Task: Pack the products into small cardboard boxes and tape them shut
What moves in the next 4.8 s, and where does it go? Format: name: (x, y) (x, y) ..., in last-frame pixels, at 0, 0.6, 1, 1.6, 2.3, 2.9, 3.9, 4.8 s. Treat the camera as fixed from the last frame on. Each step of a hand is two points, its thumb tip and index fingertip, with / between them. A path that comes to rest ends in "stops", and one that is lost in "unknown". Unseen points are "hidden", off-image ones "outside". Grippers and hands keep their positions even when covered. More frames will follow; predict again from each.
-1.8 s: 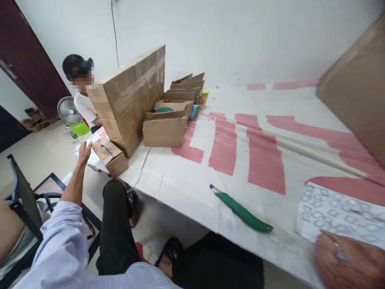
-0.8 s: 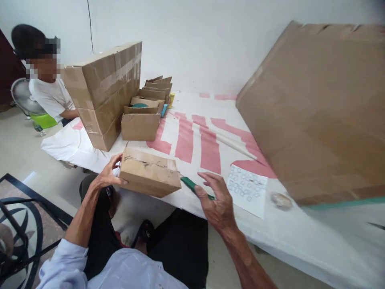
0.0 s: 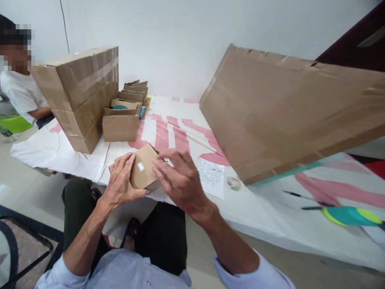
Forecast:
small white label: (141, 166) (144, 167) (145, 167) (147, 168) (147, 167) (148, 166) (148, 167) (151, 167)
left hand: (147, 192)/(139, 153) (151, 189)/(143, 155) (151, 189)/(143, 155) (152, 190)/(146, 155) (151, 189)/(144, 157) (152, 187)/(145, 155) stops
right hand: (157, 167)/(149, 163) (147, 164)/(146, 168) (148, 164)/(145, 166) (149, 162)/(146, 165) (150, 163)/(147, 165) stops

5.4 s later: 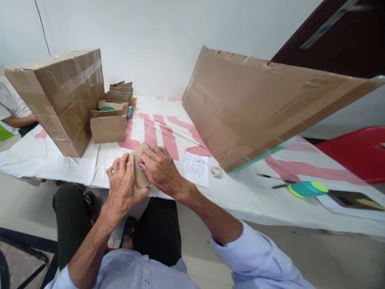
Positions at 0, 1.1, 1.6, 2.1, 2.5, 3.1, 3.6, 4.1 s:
small cardboard box: (141, 166) hidden hidden (116, 169) (115, 176) (117, 177) (120, 177) (115, 176)
green utility knife: hidden (163, 172) (163, 172) (163, 172) (163, 172) (163, 172) (163, 172) (154, 168)
right hand: (141, 161)/(138, 164) (209, 169)/(209, 170) (208, 170)/(207, 171) (207, 172)/(205, 171) (206, 175)/(204, 177) (207, 176)/(206, 175) (170, 171)/(168, 171) (155, 174)/(152, 171)

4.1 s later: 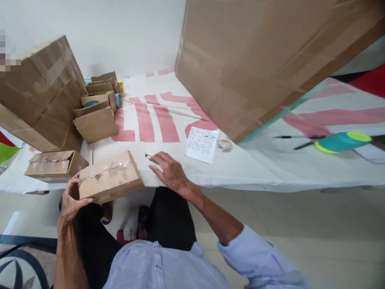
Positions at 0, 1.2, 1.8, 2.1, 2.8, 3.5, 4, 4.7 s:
small cardboard box: (111, 178) (125, 182) (121, 177) (121, 175) (120, 173) (121, 173) (121, 171) (120, 178)
green utility knife: (153, 159) (134, 171) (174, 142) (160, 158) (161, 156) stops
left hand: (93, 199)/(81, 184) (111, 202)/(101, 177) (108, 199)/(96, 171) (107, 198)/(94, 168) (106, 195)/(93, 166) (111, 173)/(101, 162) (112, 176)/(101, 162) (134, 153)/(134, 158)
right hand: (152, 167)/(149, 164) (132, 175)/(128, 175) (170, 150)/(175, 148) (156, 156)/(155, 154) (131, 147)/(127, 146) (132, 144)/(138, 150) (132, 142)/(140, 145) (132, 148)/(139, 153)

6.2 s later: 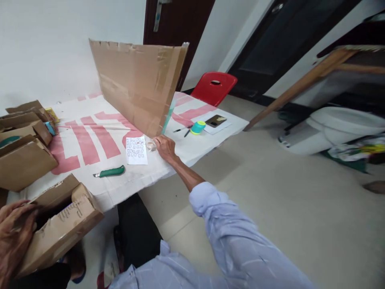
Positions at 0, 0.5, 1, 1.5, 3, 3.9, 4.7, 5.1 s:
small cardboard box: (57, 225) (59, 223) (69, 222) (75, 219) (60, 211) (67, 218) stops
crumpled wad of clear tape: (152, 145) (151, 145) (152, 155) (155, 154) (141, 157) (108, 284) outside outside
left hand: (32, 212)/(37, 209) (36, 211)/(36, 210) (16, 236)/(25, 228) (38, 270)/(29, 232) (60, 230)/(50, 214) outside/(105, 257) outside outside
right hand: (154, 140)/(153, 145) (149, 146)/(149, 149) (153, 153)/(154, 156) (154, 153)/(153, 152) (145, 153)/(148, 154) (125, 277)/(134, 268) outside outside

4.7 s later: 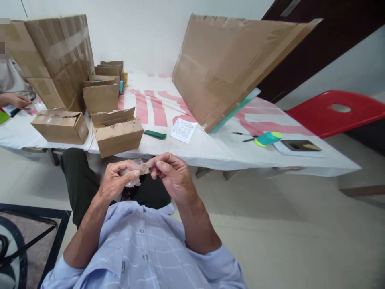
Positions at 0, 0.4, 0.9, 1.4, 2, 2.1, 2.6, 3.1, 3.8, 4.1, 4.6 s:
crumpled wad of clear tape: (135, 173) (130, 178) (127, 181) (127, 182) (128, 175) (129, 174) (125, 169) (129, 170) (131, 172) (135, 171) (138, 182)
left hand: (144, 173)/(139, 178) (140, 182)/(132, 187) (137, 185)/(127, 192) (139, 184)/(128, 192) (135, 181)/(133, 160) (135, 180)/(133, 160) (127, 169)/(126, 156) (132, 172)/(127, 160) (130, 172)/(125, 164) (133, 172)/(131, 166) (131, 185)/(130, 174)
right hand: (155, 161)/(156, 166) (153, 171)/(156, 175) (140, 182)/(137, 173) (139, 179)/(141, 172) (146, 180)/(142, 185) (141, 184)/(135, 190) (136, 186)/(130, 187) (135, 177)/(136, 182) (139, 175)/(140, 183) (142, 173)/(142, 172) (150, 179)/(150, 180)

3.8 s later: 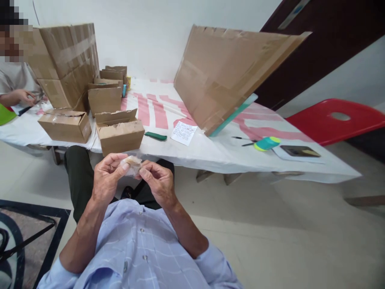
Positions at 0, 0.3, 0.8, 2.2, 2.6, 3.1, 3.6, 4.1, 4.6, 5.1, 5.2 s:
crumpled wad of clear tape: (132, 165) (136, 165) (138, 174) (141, 180) (139, 175) (137, 174) (140, 172) (137, 176) (132, 163) (136, 165) (137, 164)
left hand: (131, 165)/(127, 159) (134, 164)/(133, 161) (132, 176)/(131, 167) (139, 179)/(138, 172) (140, 175)/(132, 169) (139, 175)/(132, 167) (141, 178)/(134, 168) (138, 179)/(135, 156) (133, 160)/(126, 152) (138, 163)/(133, 158) (139, 163)/(134, 158)
right hand: (140, 168)/(141, 177) (143, 167)/(142, 168) (150, 170)/(150, 175) (136, 164)/(139, 168) (152, 154)/(138, 165) (145, 164)/(149, 174) (147, 166)/(144, 170) (144, 172)/(130, 177) (145, 168)/(128, 179) (134, 172)/(135, 181) (134, 171)/(136, 181)

